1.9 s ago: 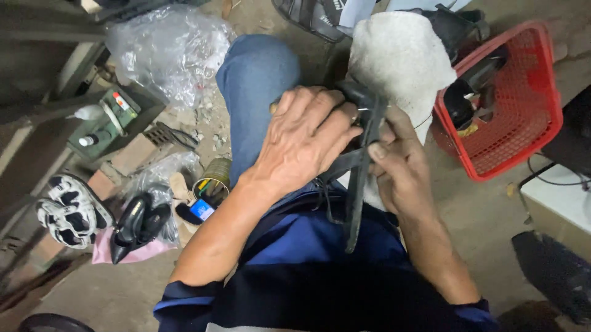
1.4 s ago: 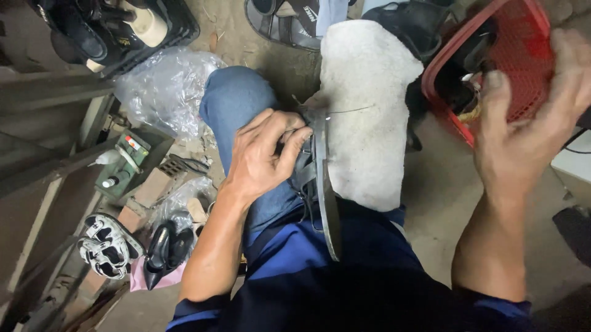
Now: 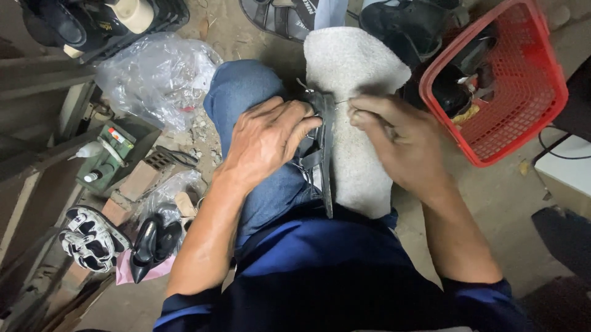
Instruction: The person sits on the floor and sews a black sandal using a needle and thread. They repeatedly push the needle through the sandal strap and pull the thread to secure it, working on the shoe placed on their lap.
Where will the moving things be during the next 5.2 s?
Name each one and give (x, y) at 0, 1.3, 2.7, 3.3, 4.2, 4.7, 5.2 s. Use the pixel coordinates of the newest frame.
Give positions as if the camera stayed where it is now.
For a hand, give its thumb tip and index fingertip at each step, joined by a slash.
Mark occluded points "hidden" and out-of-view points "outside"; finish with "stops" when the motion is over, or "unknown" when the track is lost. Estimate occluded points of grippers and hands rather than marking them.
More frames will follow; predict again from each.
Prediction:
black strapped sandal: (320, 152) (320, 144) (300, 142) (310, 144) (301, 144) (309, 136) (314, 123)
wooden-handled sewing awl: hidden (260, 118) (220, 178) (282, 155) (315, 167) (333, 174) (318, 157)
black sewing thread: (344, 101) hidden (320, 104) (355, 114) hidden hidden hidden
left hand: (320, 123)/(305, 121) (320, 119)/(278, 117) (240, 181)/(235, 182) (314, 167)/(281, 155) (345, 126)/(342, 117) (337, 177)/(327, 152) (329, 154)/(320, 127)
right hand: (356, 117)/(349, 103) (342, 119)/(319, 91) (313, 139)/(309, 91) (391, 142)/(383, 133) (354, 143)/(367, 132) (381, 136)/(388, 137) (399, 118)/(404, 120)

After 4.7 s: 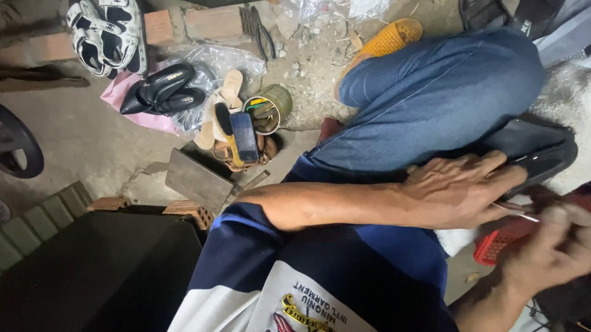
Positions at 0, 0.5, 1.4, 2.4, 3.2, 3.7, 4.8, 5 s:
black strapped sandal: (517, 159) (513, 149) (482, 163) (482, 164) (486, 168) (489, 171) (493, 215) (497, 225)
wooden-handled sewing awl: (503, 207) (494, 180) (538, 153) (521, 158) (528, 158) (525, 164) (582, 259) (573, 228)
black sewing thread: hidden hidden outside outside (585, 202) (568, 186) hidden hidden
left hand: (516, 215)/(510, 183) (509, 187)/(528, 158) (562, 166)/(531, 154) (539, 174)/(556, 147) (550, 179)/(550, 160) (552, 180)/(554, 168) outside outside
right hand: (557, 210)/(550, 212) outside outside (590, 184)/outside (584, 214)/(555, 211) (531, 197)/(532, 214) (561, 232)/(529, 206) (570, 238)/(549, 213)

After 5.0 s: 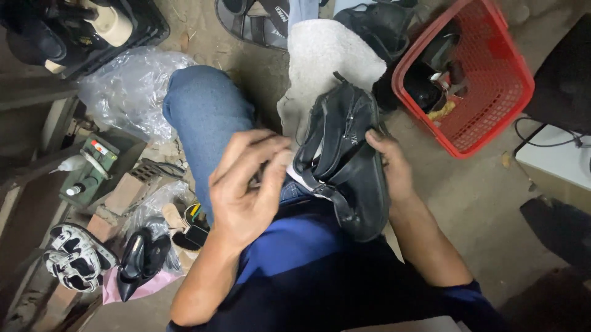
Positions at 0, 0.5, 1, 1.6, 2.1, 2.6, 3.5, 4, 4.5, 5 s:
black strapped sandal: (349, 159) (340, 161) (343, 160) (351, 168) (353, 165) (353, 160) (283, 147) (283, 147) (277, 139) (345, 138)
wooden-handled sewing awl: (259, 173) hidden hidden hidden (273, 182) (166, 243) hidden hidden hidden (202, 155)
black sewing thread: hidden hidden (287, 124) hidden hidden (279, 173) (305, 110) (314, 88) (294, 92) (294, 92)
left hand: (288, 153)/(287, 145) (322, 163)/(306, 175) (333, 208)/(362, 166) (313, 162)/(314, 146) (308, 176)/(301, 179) (204, 247)/(203, 239) (196, 173)/(197, 172) (210, 156)/(216, 145) (150, 147)/(145, 142) (202, 157)/(196, 132)
right hand: (368, 133)/(350, 126) (349, 147)/(344, 126) (358, 139)/(338, 136) (351, 131)/(341, 124) (351, 131)/(344, 120) (320, 135)/(319, 110) (360, 124)/(372, 126) (369, 84)/(405, 90) (262, 171)/(272, 106) (357, 148)/(366, 105)

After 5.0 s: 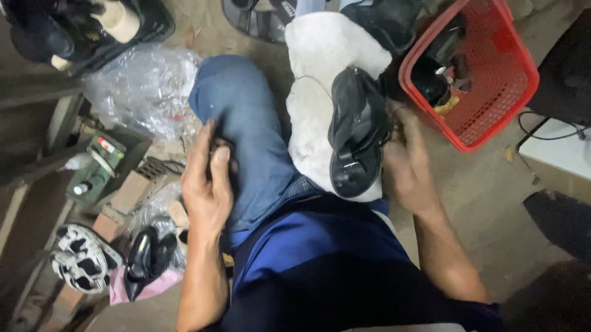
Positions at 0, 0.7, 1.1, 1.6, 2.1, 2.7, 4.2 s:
black strapped sandal: (357, 131) (354, 124) (353, 129) (354, 128) (355, 124) (354, 126) (271, 142)
wooden-handled sewing awl: (220, 148) (315, 131) (313, 130) (310, 130) (315, 123) (326, 119) hidden
left hand: (220, 150)/(213, 124) (305, 158)/(321, 126) (309, 174)/(321, 145) (318, 148)/(328, 117) (317, 143)/(332, 118) (329, 143)/(336, 100) (255, 145)/(238, 170)
right hand: (378, 138)/(384, 95) (368, 100)/(395, 77) (384, 96)/(392, 76) (353, 91)/(375, 82) (379, 85)/(387, 70) (373, 86)/(380, 74) (283, 142)/(302, 121)

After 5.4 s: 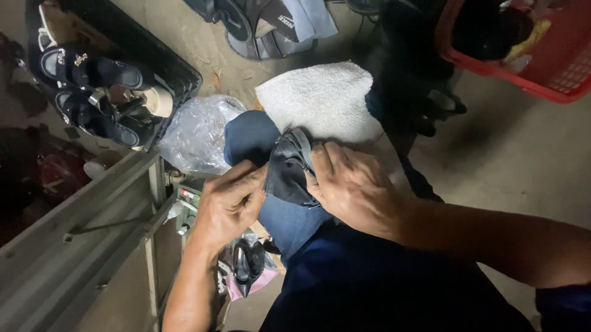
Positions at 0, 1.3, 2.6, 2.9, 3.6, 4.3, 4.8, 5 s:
black strapped sandal: (292, 171) (307, 170) (295, 215) (295, 261) stops
black sewing thread: hidden hidden (344, 237) outside (341, 141) (347, 172) (353, 201) (359, 194)
left hand: (261, 179)/(280, 168) (285, 155)/(301, 150) (264, 197)/(275, 181) (239, 230)/(243, 214) (242, 194)/(216, 162) (353, 214)/(361, 198) (320, 206)/(325, 187) (347, 226)/(353, 205)
right hand: (308, 169)/(317, 158) (313, 161)/(331, 145) outside/(566, 258) outside/(423, 295) (581, 192)/(558, 188) (464, 147)/(475, 96) (390, 215)/(380, 214) (371, 214)/(357, 153)

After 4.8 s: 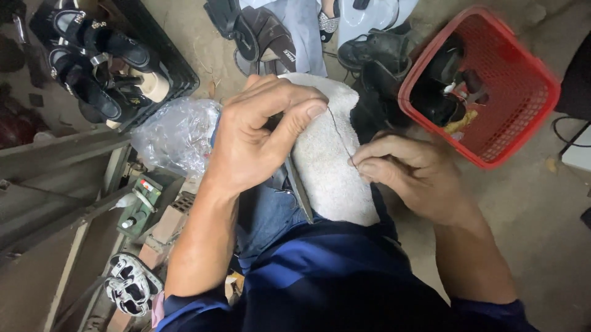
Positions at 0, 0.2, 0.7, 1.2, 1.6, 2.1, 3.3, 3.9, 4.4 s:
black strapped sandal: (292, 180) (292, 180) (292, 180) (292, 180) (292, 180) (292, 180) (259, 147) (269, 153) (267, 155)
black sewing thread: (340, 134) (347, 123) (341, 112) (337, 114) (325, 105) (288, 112) (286, 125) (297, 117) (289, 117)
left hand: (322, 111)/(325, 108) (338, 129)/(342, 124) (299, 105)/(306, 104) (304, 111)/(310, 109) (295, 100)/(303, 101) (232, 155)/(231, 147) (245, 141)/(236, 145) (257, 151)/(258, 144) (248, 154)/(248, 142)
right hand: (361, 164)/(354, 163) (349, 154)/(348, 101) (437, 141)/(428, 182) (449, 131)/(412, 132) (457, 113)/(440, 124) (302, 133)/(294, 123) (292, 136)/(282, 123) (306, 148)/(280, 122) (303, 146)/(269, 122)

